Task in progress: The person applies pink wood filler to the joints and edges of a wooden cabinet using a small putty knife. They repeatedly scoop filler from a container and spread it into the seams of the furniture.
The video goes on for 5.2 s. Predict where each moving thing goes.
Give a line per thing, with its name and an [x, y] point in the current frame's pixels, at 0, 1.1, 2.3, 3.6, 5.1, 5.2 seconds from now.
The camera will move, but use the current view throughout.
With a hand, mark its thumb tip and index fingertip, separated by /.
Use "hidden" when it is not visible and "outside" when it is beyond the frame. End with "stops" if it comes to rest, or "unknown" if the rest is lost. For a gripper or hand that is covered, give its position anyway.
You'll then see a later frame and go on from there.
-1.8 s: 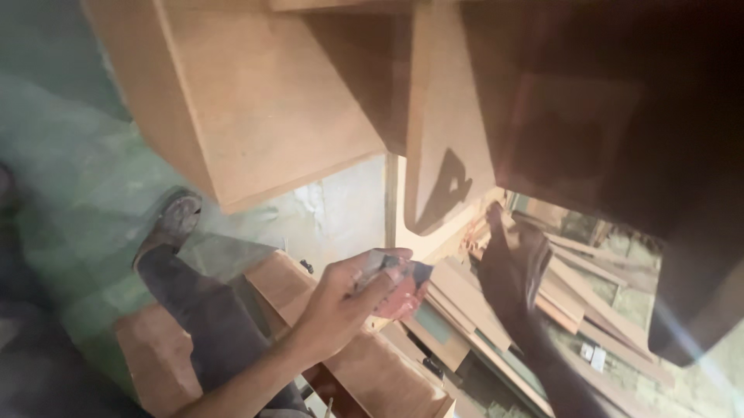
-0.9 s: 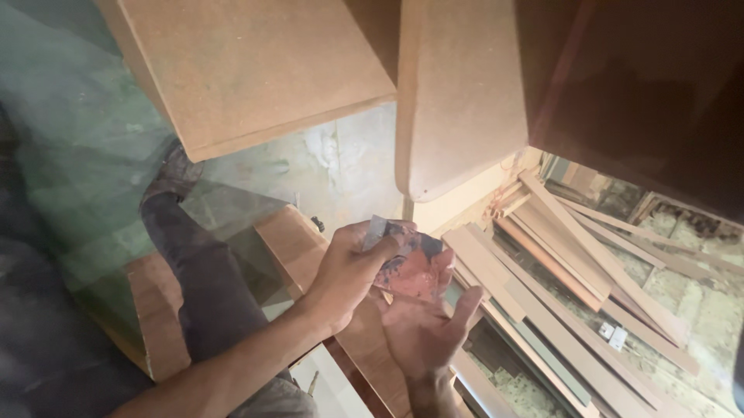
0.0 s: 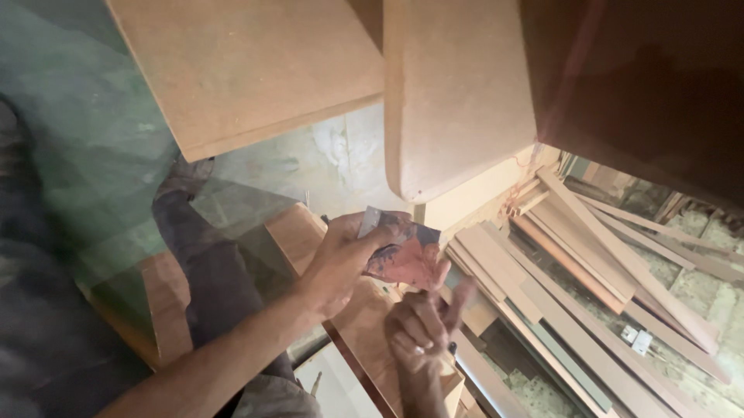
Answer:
small metal putty knife with pink filler: [400, 250] [399, 255] [187, 221] [314, 122] [219, 81] [207, 75]
left hand: [393, 229]/[408, 226] [397, 232]/[414, 232] [144, 174]/[220, 153] [304, 75]/[345, 81] [205, 46]/[230, 52] [196, 40]/[223, 48]
right hand: [477, 288]/[443, 271] [559, 56]/outside [301, 303]/[346, 256] outside outside outside

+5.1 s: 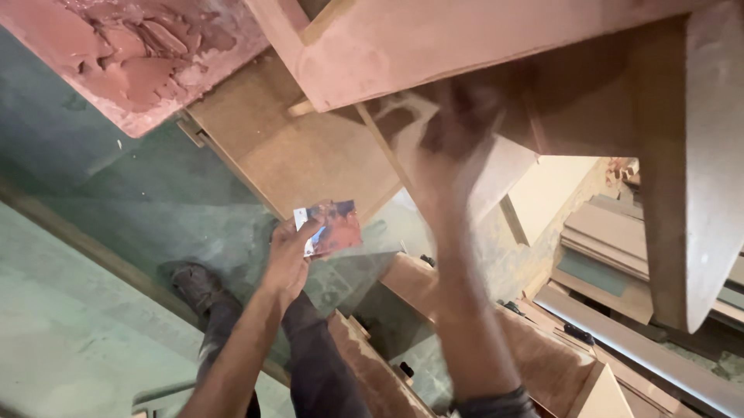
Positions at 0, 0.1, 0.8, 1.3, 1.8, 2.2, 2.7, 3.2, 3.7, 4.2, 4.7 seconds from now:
small metal putty knife with pink filler: [329, 229] [323, 230] [320, 221] [308, 246] [301, 251] [323, 262] [333, 266] [324, 270] [235, 252] [219, 275] [217, 277]
left hand: [317, 218]/[326, 209] [313, 219]/[323, 210] [310, 211]/[321, 199] [297, 233]/[307, 223] [289, 237]/[303, 229] [307, 248]/[322, 236] [319, 254]/[331, 244] [306, 258]/[317, 251] [214, 243]/[232, 222] [199, 265]/[220, 248] [197, 267]/[217, 250]
right hand: [433, 112]/[447, 79] [475, 79]/[484, 41] [449, 103]/[474, 81] [363, 233]/[348, 195] [360, 284]/[352, 266] [339, 285]/[356, 243] [398, 279]/[372, 259] [333, 309]/[338, 267] [467, 99]/[485, 47] [457, 66]/[469, 27] [437, 74]/[443, 43]

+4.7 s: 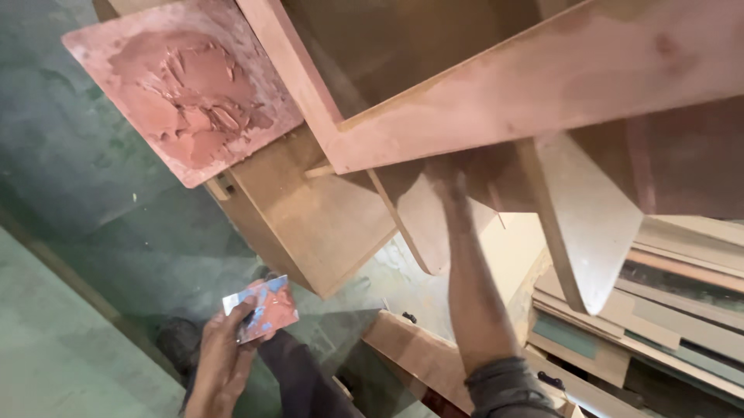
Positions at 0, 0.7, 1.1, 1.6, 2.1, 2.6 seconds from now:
small metal putty knife with pink filler: [262, 310] [305, 357] [358, 381] [399, 394] [320, 353] [209, 243]
left hand: [250, 300]/[261, 289] [290, 347]/[297, 339] [347, 369]/[353, 365] [387, 378]/[390, 365] [299, 348]/[300, 326] [186, 270]/[183, 264]
right hand: [429, 165]/[433, 146] [372, 379]/[364, 347] outside/[434, 405] outside/[443, 382] [335, 383]/[350, 323] [213, 257]/[211, 240]

